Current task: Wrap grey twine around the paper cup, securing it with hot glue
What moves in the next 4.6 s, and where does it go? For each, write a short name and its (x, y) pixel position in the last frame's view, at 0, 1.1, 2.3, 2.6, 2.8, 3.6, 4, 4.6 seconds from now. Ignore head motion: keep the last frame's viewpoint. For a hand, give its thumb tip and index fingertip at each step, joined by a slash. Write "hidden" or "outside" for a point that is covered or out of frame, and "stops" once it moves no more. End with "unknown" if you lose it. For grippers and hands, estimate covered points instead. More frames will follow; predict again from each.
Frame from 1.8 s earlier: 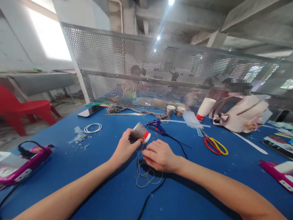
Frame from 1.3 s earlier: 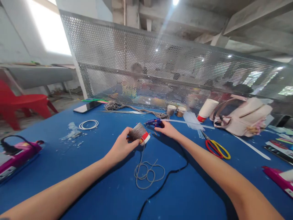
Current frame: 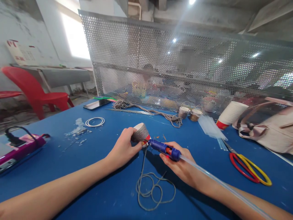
blue hot glue gun: (166, 150) (168, 150) (172, 144) (171, 149) (169, 151) (177, 133) (171, 122) (171, 126)
right hand: (163, 155)/(162, 150) (166, 154)/(165, 151) (168, 149)/(171, 152) (166, 154)/(167, 153) (165, 156)/(165, 154) (173, 135)/(171, 141) (167, 126)/(167, 124) (170, 129)/(168, 126)

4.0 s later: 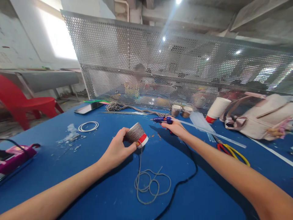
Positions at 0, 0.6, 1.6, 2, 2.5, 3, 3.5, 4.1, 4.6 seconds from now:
twine-wrapped paper cup: (137, 135) (138, 134) (139, 134) (140, 136) (142, 147) stops
grey twine strand: (150, 184) (150, 184) (150, 184) (147, 188) (154, 180) stops
left hand: (138, 142)/(135, 137) (137, 142)/(134, 138) (136, 142)/(134, 137) (136, 144)/(136, 139) (143, 153)/(144, 143) (145, 152)/(142, 146) (143, 152)/(140, 148) (141, 152)/(139, 148) (142, 151)/(136, 148)
right hand: (161, 125)/(161, 123) (164, 128)/(162, 125) (173, 129)/(174, 130) (139, 153)/(139, 153) (149, 149)/(149, 154) (151, 150)/(151, 153) (151, 150)/(152, 154) (151, 149)/(152, 152) (149, 152)/(152, 155)

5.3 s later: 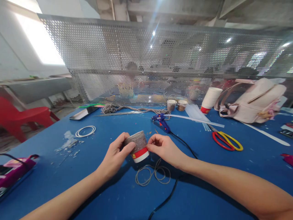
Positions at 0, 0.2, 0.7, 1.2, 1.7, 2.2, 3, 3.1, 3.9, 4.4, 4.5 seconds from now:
twine-wrapped paper cup: (138, 146) (138, 145) (143, 139) (139, 137) (140, 138) (139, 139) (133, 134) (132, 133) (121, 121) (130, 128) (131, 128)
left hand: (133, 141)/(130, 148) (132, 142)/(129, 149) (137, 147)/(142, 136) (137, 146)/(140, 133) (139, 147)/(141, 137) (138, 147)/(139, 140) (133, 139)/(128, 136) (132, 138)/(127, 135) (123, 126)/(117, 122) (130, 132)/(126, 128) (132, 133)/(128, 129)
right hand: (147, 147)/(148, 147) (142, 155)/(144, 140) (144, 151)/(143, 134) (147, 145)/(145, 145) (147, 144)/(147, 149) (147, 145)/(147, 149) (142, 188)/(146, 188) (141, 218)/(150, 206) (160, 134)/(158, 133) (158, 121)/(160, 118) (159, 121)/(161, 119)

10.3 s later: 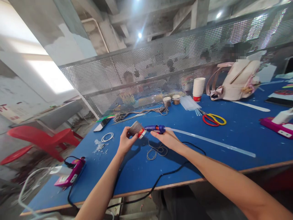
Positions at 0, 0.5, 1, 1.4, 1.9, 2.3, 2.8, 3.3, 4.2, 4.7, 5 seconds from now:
twine-wrapped paper cup: (138, 130) (138, 129) (135, 128) (135, 128) (137, 128) (141, 130) (145, 136) (145, 137) (148, 141) stops
blue hot glue gun: (157, 129) (158, 127) (160, 122) stops
left hand: (138, 134)/(134, 131) (138, 134)/(134, 132) (135, 132)/(132, 130) (136, 132)/(132, 130) (136, 133)/(134, 130) (142, 135)/(138, 130) (146, 140)/(144, 136) (146, 140)/(143, 137) (149, 144)/(147, 140) (148, 143)/(145, 141) (148, 143)/(144, 141)
right hand: (151, 132)/(149, 133) (152, 130)/(155, 134) (156, 130)/(159, 130) (155, 127)/(158, 126) (164, 129)/(167, 128) (146, 139)/(149, 132) (152, 145)/(154, 144) (154, 144)/(156, 143) (155, 139)/(155, 143) stops

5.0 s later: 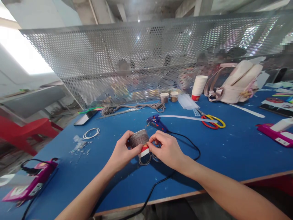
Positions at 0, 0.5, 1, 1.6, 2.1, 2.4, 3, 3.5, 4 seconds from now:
left hand: (142, 145)/(137, 143) (140, 146)/(135, 143) (136, 141)/(133, 143) (133, 137)/(130, 141) (131, 135)/(128, 142) (139, 145)/(139, 136) (140, 144)/(140, 135) (139, 145)/(143, 131) (140, 145)/(142, 132)
right hand: (149, 142)/(151, 146) (149, 143)/(151, 147) (148, 143)/(150, 146) (147, 142)/(150, 146) (142, 161)/(142, 127) (147, 153)/(142, 127) (147, 150)/(142, 126) (147, 144)/(143, 126) (149, 143)/(143, 126)

